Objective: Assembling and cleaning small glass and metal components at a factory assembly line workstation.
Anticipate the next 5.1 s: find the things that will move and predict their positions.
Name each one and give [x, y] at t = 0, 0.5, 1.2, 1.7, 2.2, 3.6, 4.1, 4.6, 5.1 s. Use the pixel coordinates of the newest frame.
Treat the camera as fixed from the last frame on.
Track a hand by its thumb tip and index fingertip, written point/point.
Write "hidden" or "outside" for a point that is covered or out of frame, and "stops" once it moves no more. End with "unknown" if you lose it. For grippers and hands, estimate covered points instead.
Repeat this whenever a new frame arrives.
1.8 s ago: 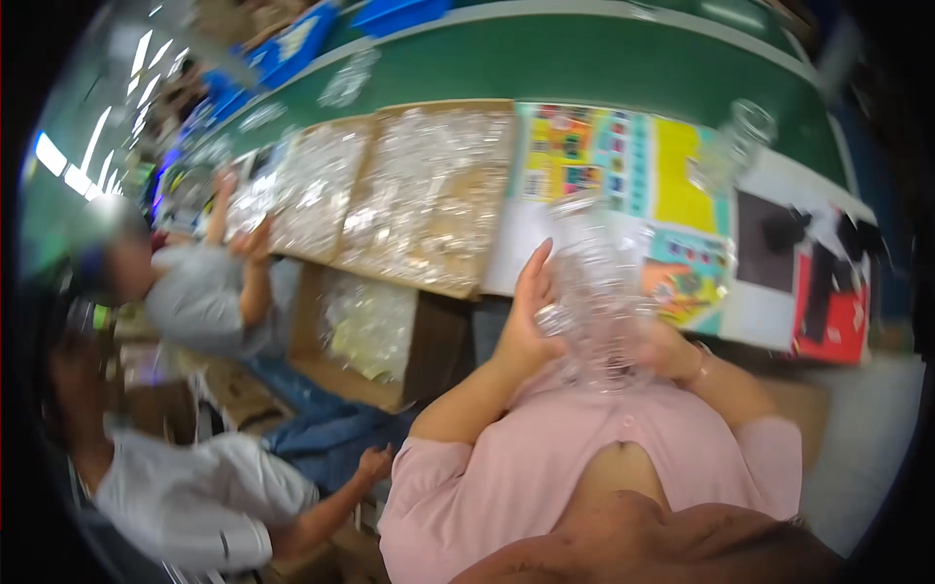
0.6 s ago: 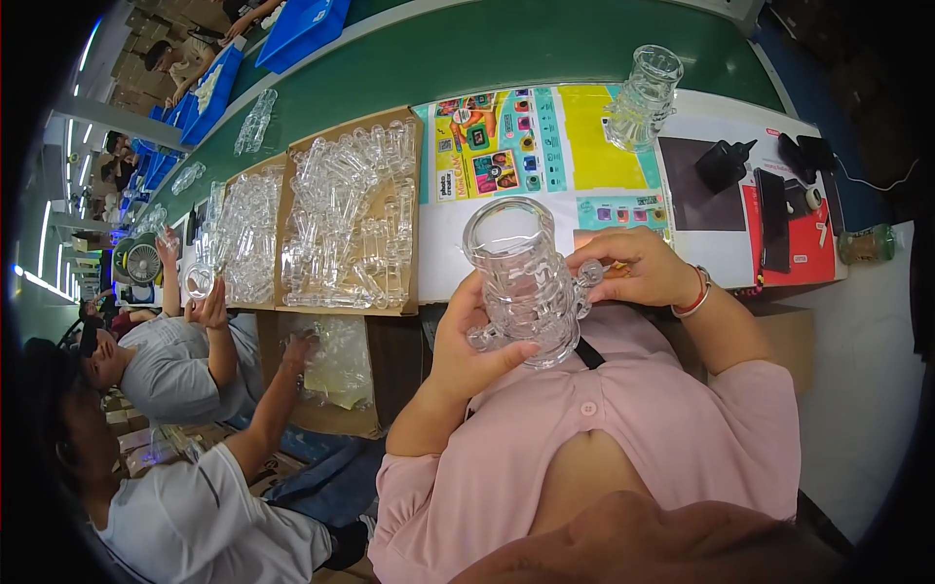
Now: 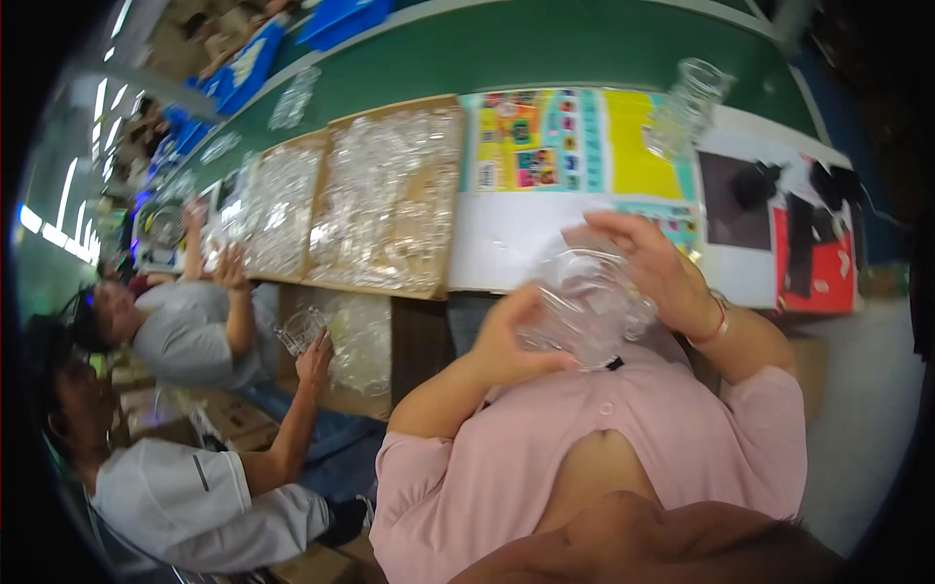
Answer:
clear glass vessel with side tubes: [587, 304] [593, 374] [476, 219] [494, 350] [415, 402] [469, 310] [512, 269] [540, 242] [580, 268]
left hand: [575, 366]/[574, 282] [590, 416]/[619, 349] [468, 288]/[480, 215] [491, 401]/[495, 298] [408, 449]/[408, 355] [488, 367]/[521, 247] [535, 357]/[565, 239] [514, 250]/[534, 206] [566, 336]/[552, 232]
right hand: [630, 279]/[599, 228] [643, 351]/[599, 330] [515, 214]/[493, 201] [515, 284]/[471, 295] [398, 353]/[393, 333] [495, 311]/[472, 300] [548, 267]/[510, 298] [595, 199]/[575, 200] [614, 265]/[615, 239]

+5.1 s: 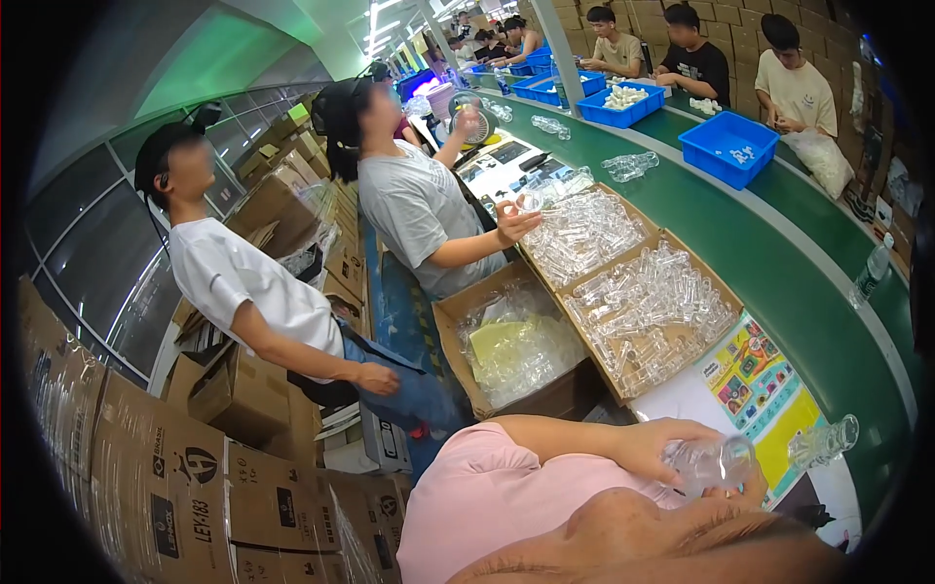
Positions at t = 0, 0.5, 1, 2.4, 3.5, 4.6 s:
clear glass vessel with side tubes: [707, 464] [699, 488] [676, 489] [651, 477] [697, 439] [772, 284]
left hand: [675, 488]/[720, 434] [662, 506]/[719, 466] [644, 520]/[731, 477] [610, 518]/[712, 477] [698, 400]/[724, 399] [768, 291]/[768, 296]
right hand: [716, 481]/[731, 468] [750, 487]/[727, 449] [717, 513]/[680, 478] [671, 475]/[674, 454] [737, 425]/[712, 417] [738, 431]/[738, 422]

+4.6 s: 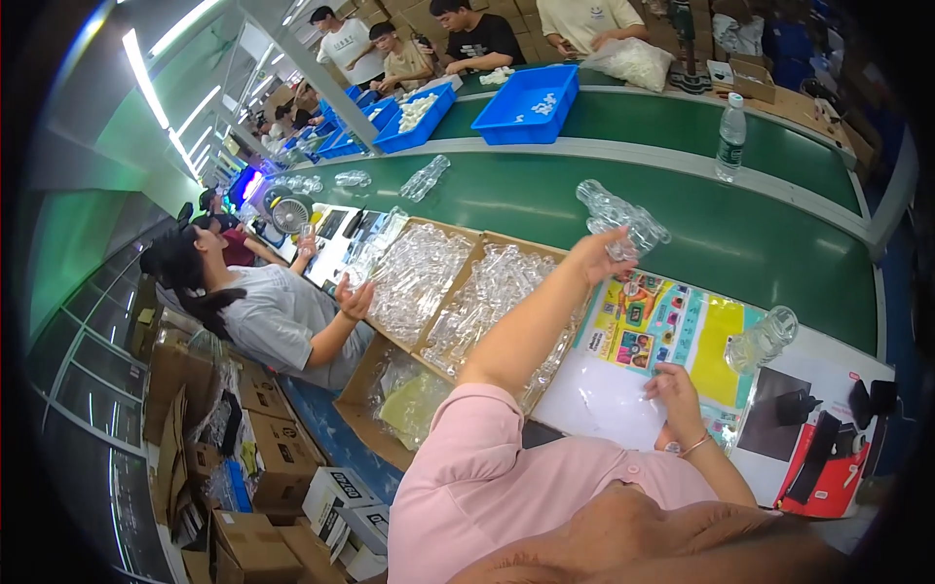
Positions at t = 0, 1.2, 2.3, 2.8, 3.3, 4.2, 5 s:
clear glass vessel with side tubes: [621, 222] [559, 212] stops

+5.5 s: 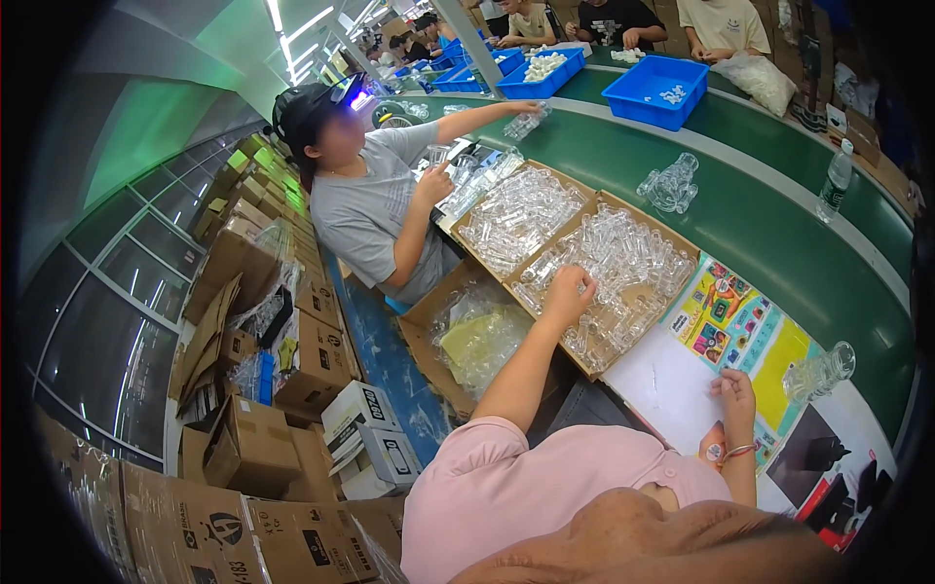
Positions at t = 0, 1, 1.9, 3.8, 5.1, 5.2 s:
clear glass vessel with side tubes: [671, 184] [677, 174] [744, 220] [727, 319] stops
left hand: [594, 283]/[587, 283] [670, 198]/[646, 169] [718, 247]/[703, 213] [707, 342]/[707, 300] [709, 342]/[708, 299] unknown

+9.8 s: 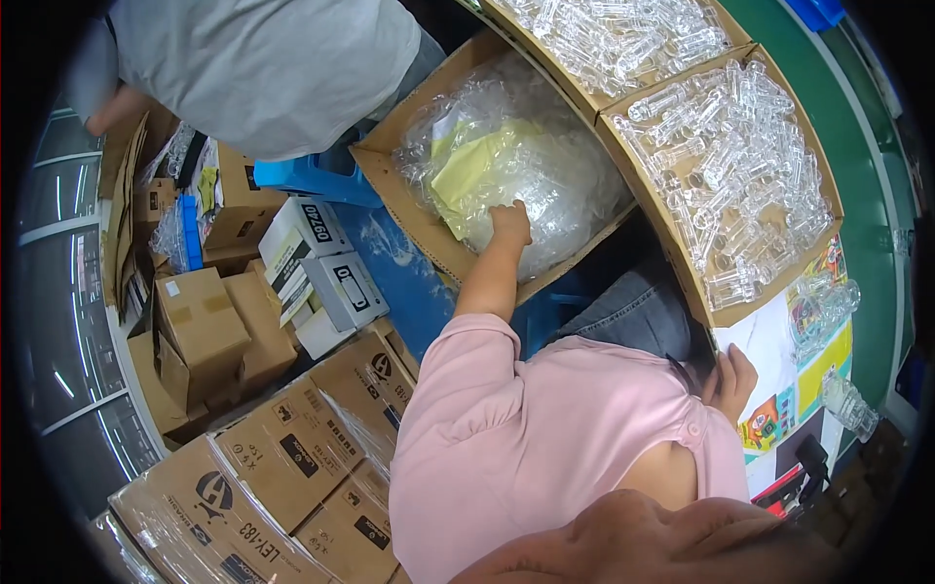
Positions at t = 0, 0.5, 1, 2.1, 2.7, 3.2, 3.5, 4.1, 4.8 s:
clear glass vessel with side tubes: [529, 209] [529, 209] [542, 211] [550, 405] [558, 466] [496, 435] [481, 420] [472, 333] [413, 331]
left hand: [530, 239]/[514, 212] [482, 233]/[481, 194] [533, 275]/[497, 207] [567, 445]/[553, 404] [556, 506]/[527, 468] [478, 455]/[456, 434] [464, 443]/[446, 419] [476, 375]/[470, 343] [417, 356]/[418, 346]
right hand: [721, 370]/[726, 354] [721, 367]/[726, 352] [716, 366]/[724, 354] [699, 361]/[715, 341] [637, 533]/[627, 525] [517, 511]/[519, 506] [502, 476]/[507, 471] [547, 166]/[553, 158] [576, 140]/[605, 132]

